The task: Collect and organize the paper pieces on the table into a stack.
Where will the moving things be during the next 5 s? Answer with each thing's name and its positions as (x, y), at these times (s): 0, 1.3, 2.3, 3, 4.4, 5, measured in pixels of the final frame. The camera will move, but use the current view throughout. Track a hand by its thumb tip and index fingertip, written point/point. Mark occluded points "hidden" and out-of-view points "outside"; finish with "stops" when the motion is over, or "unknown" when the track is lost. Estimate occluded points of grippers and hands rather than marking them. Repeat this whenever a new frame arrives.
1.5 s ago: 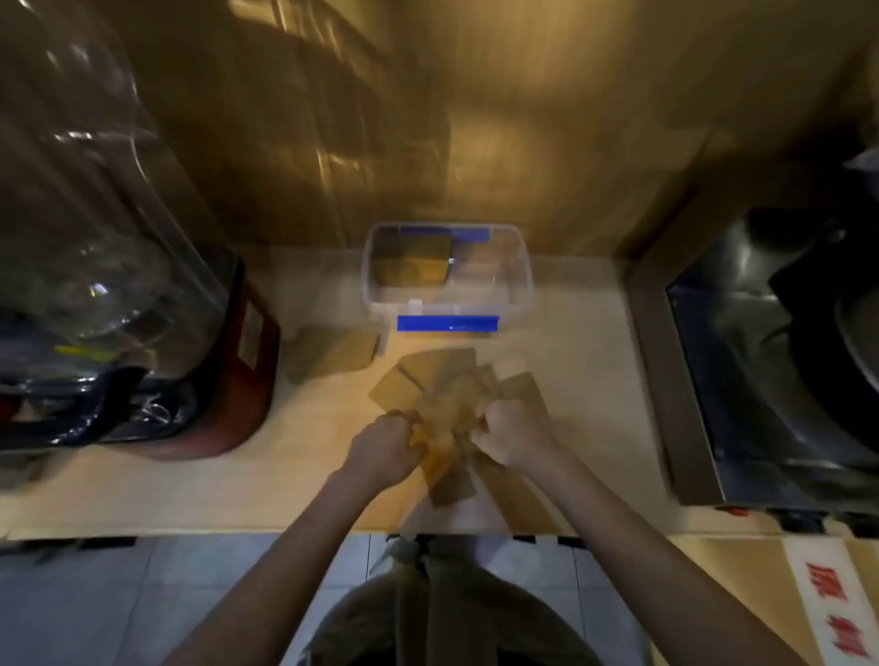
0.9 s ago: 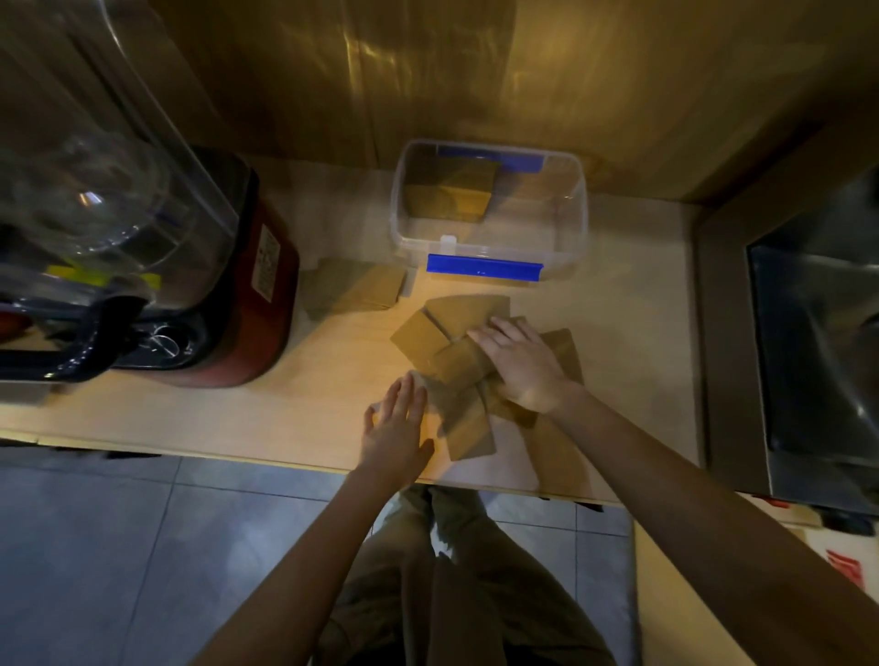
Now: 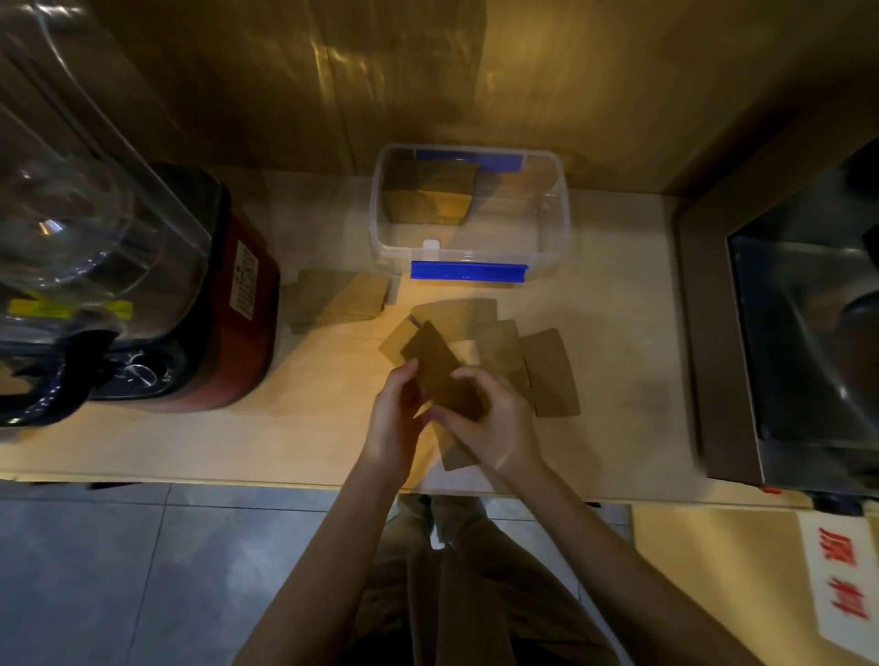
stack of brown paper sleeves: (439, 371) (399, 442) (431, 404) (469, 397) (408, 431) (416, 437)
brown paper sleeve: (401, 343) (401, 343) (401, 343) (401, 343) (483, 386) (490, 397)
brown paper sleeve: (455, 445) (481, 356) (483, 343) hidden hidden hidden
left hand: (424, 364)/(442, 365) (414, 402)/(426, 405) (415, 344)/(455, 358) (481, 365)/(493, 358) (406, 390)/(423, 388) (410, 391)/(431, 394)
right hand: (432, 411)/(449, 375) (483, 401)/(505, 366) (479, 394)/(503, 356) (468, 443)/(476, 406) (499, 421)/(508, 378) (500, 436)/(515, 398)

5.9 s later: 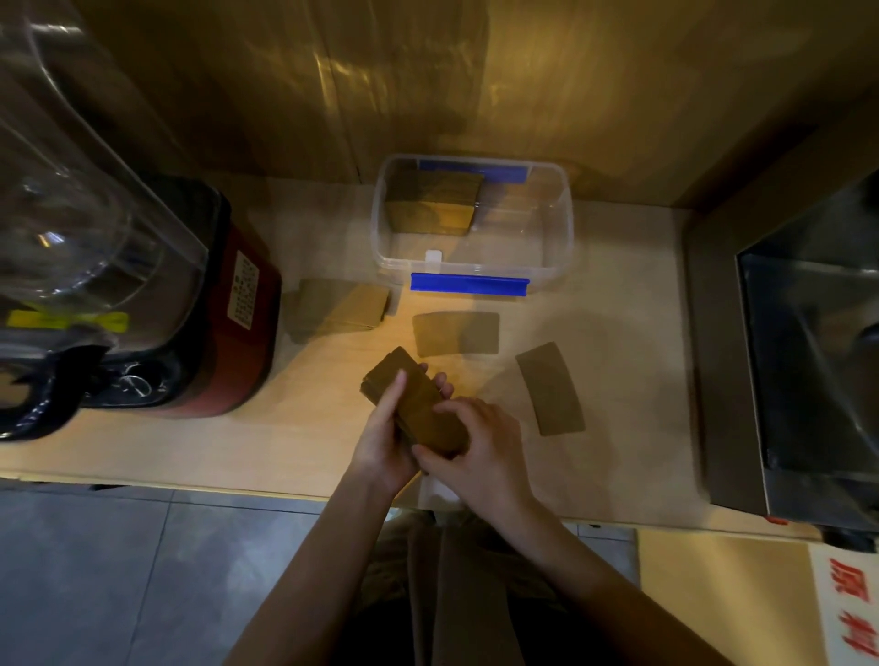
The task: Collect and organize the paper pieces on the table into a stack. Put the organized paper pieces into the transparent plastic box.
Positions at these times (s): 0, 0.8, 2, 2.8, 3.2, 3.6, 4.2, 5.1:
stack of brown paper sleeves: (415, 404) (395, 393) (445, 438) (456, 422) (444, 417) (439, 402) (471, 391) (466, 387)
brown paper sleeve: (456, 332) (446, 333) (531, 386) hidden hidden hidden hidden hidden
brown paper sleeve: (551, 389) (551, 389) (550, 370) hidden hidden hidden hidden hidden
left hand: (412, 374)/(436, 365) (388, 352)/(406, 355) (441, 388)/(469, 400) (441, 400)/(489, 399) (452, 396)/(483, 395) (440, 384)/(458, 364) (439, 407)/(433, 365) (433, 392)/(410, 356)
right hand: (414, 444)/(434, 408) (463, 351)/(446, 310) (538, 419)/(554, 393) (454, 450)/(485, 398) (444, 455)/(450, 405) (473, 430)/(470, 413) (503, 412)/(505, 374) (501, 404)/(507, 364)

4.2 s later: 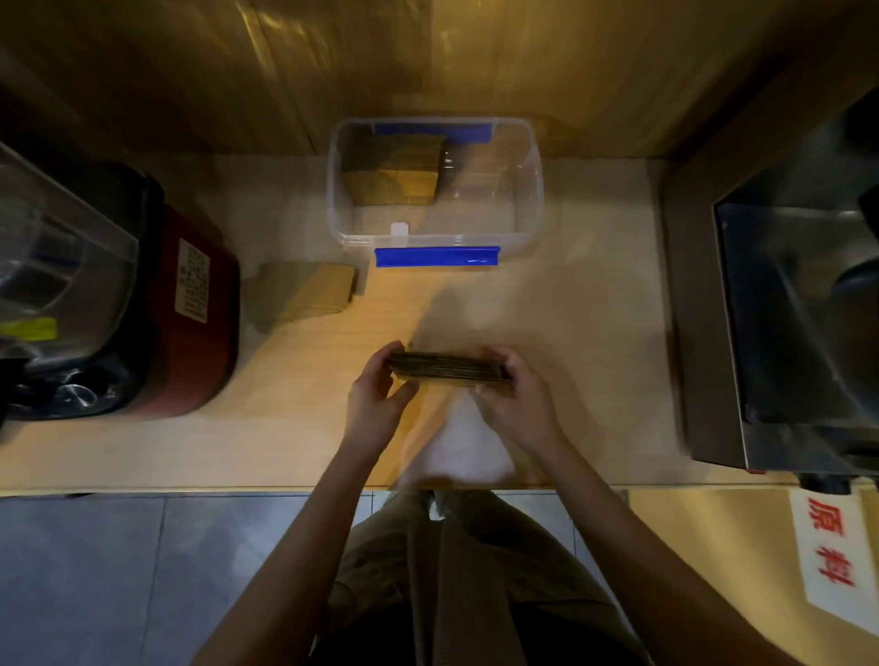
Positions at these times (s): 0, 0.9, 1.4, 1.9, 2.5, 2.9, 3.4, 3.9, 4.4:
stack of brown paper sleeves: (446, 368) (440, 365) (378, 340) (293, 284) (301, 292) (307, 297) (350, 335) (426, 363) (422, 359)
left hand: (414, 388)/(405, 345) (406, 373)/(381, 337) (348, 349)/(343, 360) (266, 300)/(238, 297) (287, 303)/(237, 305) (292, 310)/(243, 307) (345, 360)/(307, 327) (409, 381)/(374, 323) (399, 382)/(366, 326)
right hand: (480, 387)/(480, 348) (478, 379)/(482, 337) (413, 341)/(416, 327) (333, 279)/(330, 279) (331, 278)/(336, 275) (324, 288)/(325, 280) (375, 344)/(378, 309) (445, 385)/(465, 336) (438, 382)/(468, 327)

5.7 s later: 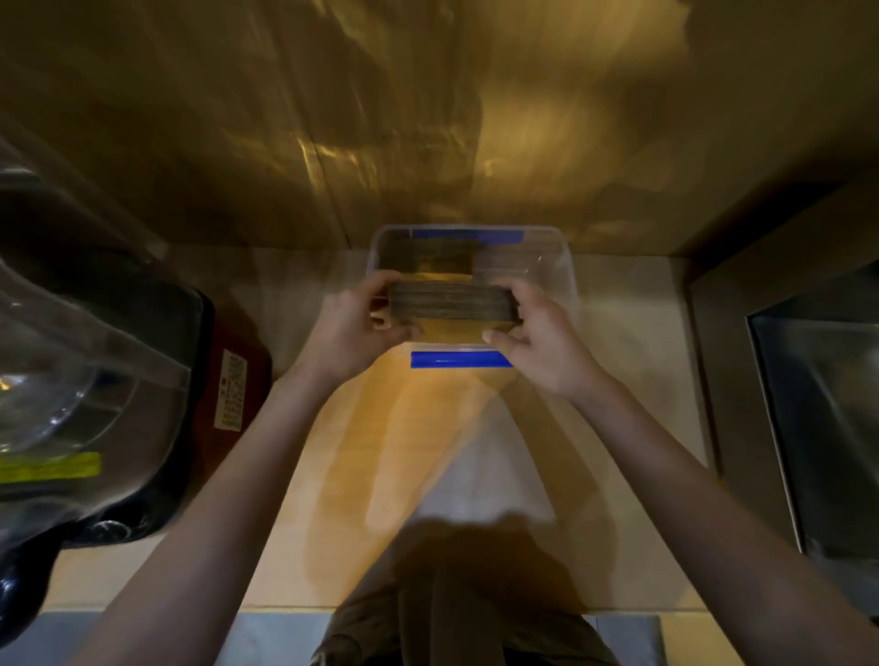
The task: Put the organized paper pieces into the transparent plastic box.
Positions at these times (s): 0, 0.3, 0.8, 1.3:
stack of brown paper sleeves: (452, 305) (437, 294) (435, 299) (436, 292)
left hand: (417, 331)/(412, 279) (408, 316)/(410, 272) (392, 311)/(398, 278) (397, 315)/(394, 255)
right hand: (484, 329)/(483, 285) (465, 314)/(463, 276) (452, 317)/(461, 279) (477, 272)/(460, 278)

